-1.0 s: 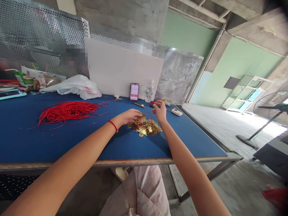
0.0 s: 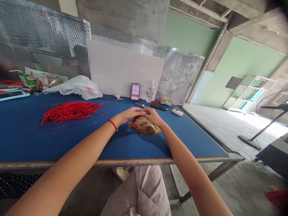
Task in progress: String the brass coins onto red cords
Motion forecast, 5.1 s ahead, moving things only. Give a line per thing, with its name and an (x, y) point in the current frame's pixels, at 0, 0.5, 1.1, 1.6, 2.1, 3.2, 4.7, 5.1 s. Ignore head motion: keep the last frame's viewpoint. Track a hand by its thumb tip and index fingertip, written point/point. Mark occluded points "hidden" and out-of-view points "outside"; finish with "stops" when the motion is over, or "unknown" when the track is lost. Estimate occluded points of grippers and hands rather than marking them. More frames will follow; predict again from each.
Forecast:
brass coin charm on red cord: (139, 119) (135, 118) (134, 118) (134, 118) (133, 120) (134, 120) (136, 115) (134, 115)

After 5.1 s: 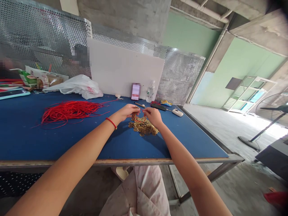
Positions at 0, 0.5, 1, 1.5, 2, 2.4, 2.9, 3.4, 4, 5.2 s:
brass coin charm on red cord: (135, 115) (135, 115) (135, 120) (137, 118) (136, 117) (137, 116) (137, 116) (136, 114) (135, 110) (138, 108)
left hand: (143, 111)/(140, 112) (142, 111)/(140, 113) (144, 117)/(141, 117) (145, 113)/(143, 114) (145, 113)/(142, 114) (145, 112)/(141, 114) (145, 113)/(142, 114) (145, 110)/(143, 111) (140, 103)/(140, 105) (140, 106)/(139, 107)

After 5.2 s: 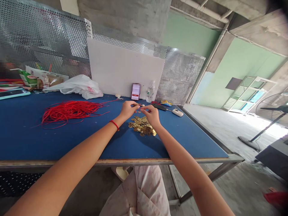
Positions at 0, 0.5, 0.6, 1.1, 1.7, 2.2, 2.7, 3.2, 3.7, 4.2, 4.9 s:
brass coin charm on red cord: (138, 108) (141, 110) (141, 111) (142, 112) (140, 116) (136, 116) (136, 116) (136, 115) (135, 114) (133, 113) (134, 115)
left hand: (140, 106)/(139, 108) (142, 110)/(142, 111) (142, 110)/(142, 111) (144, 112)/(144, 114) (147, 113)/(145, 115) (145, 112)/(143, 114) (144, 112)/(142, 114) (143, 110)/(142, 112) (139, 107)/(139, 107) (139, 107)/(138, 106) (143, 111)/(142, 110)
right hand: (141, 109)/(140, 110) (141, 111)/(142, 110) (141, 111)/(142, 110) (144, 108)/(145, 109) (148, 106)/(148, 107) (139, 114)/(139, 106) (143, 114)/(142, 116) (143, 112)/(142, 114) (144, 111)/(144, 113) (146, 108)/(146, 110) (148, 107)/(147, 109)

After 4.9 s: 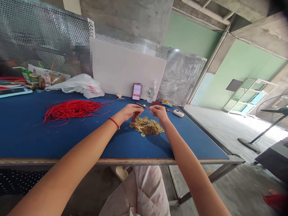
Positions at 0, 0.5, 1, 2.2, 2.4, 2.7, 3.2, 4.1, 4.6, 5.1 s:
brass coin charm on red cord: (135, 115) (135, 115) (140, 117) (144, 109) (144, 108) (146, 109) (145, 108) (146, 106) (146, 106) (146, 108)
right hand: (149, 107)/(149, 109) (150, 111)/(149, 113) (143, 116)/(143, 120) (148, 110)/(148, 111) (147, 110)/(147, 113) (148, 108)/(149, 112) (146, 109)/(146, 112) (147, 108)/(145, 111) (146, 108)/(145, 111) (148, 108)/(147, 111)

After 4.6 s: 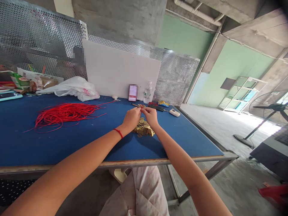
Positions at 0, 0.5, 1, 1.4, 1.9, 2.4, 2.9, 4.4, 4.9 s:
left hand: (141, 111)/(142, 113) (142, 111)/(144, 113) (146, 109)/(144, 111) (145, 109)/(141, 111) (140, 106)/(137, 109) (140, 106)/(137, 107) (144, 107)/(141, 109) stops
right hand: (142, 109)/(140, 112) (144, 110)/(143, 112) (142, 111)/(142, 113) (142, 112)/(143, 116) (139, 110)/(139, 113) (135, 113)/(137, 114) (138, 109)/(137, 113) (141, 110)/(143, 114) (141, 109)/(142, 114)

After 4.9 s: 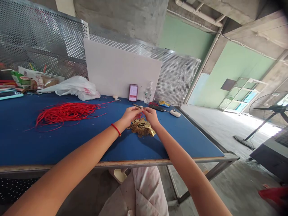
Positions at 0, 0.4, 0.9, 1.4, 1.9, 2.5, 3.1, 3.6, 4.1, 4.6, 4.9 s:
brass coin charm on red cord: (140, 112) (140, 110) (136, 108) (136, 108) (138, 107) (138, 108) (139, 109) stops
right hand: (142, 109)/(143, 114) (142, 112)/(139, 113) (144, 111)/(142, 112) (137, 114)/(138, 116) (140, 111)/(138, 113) stops

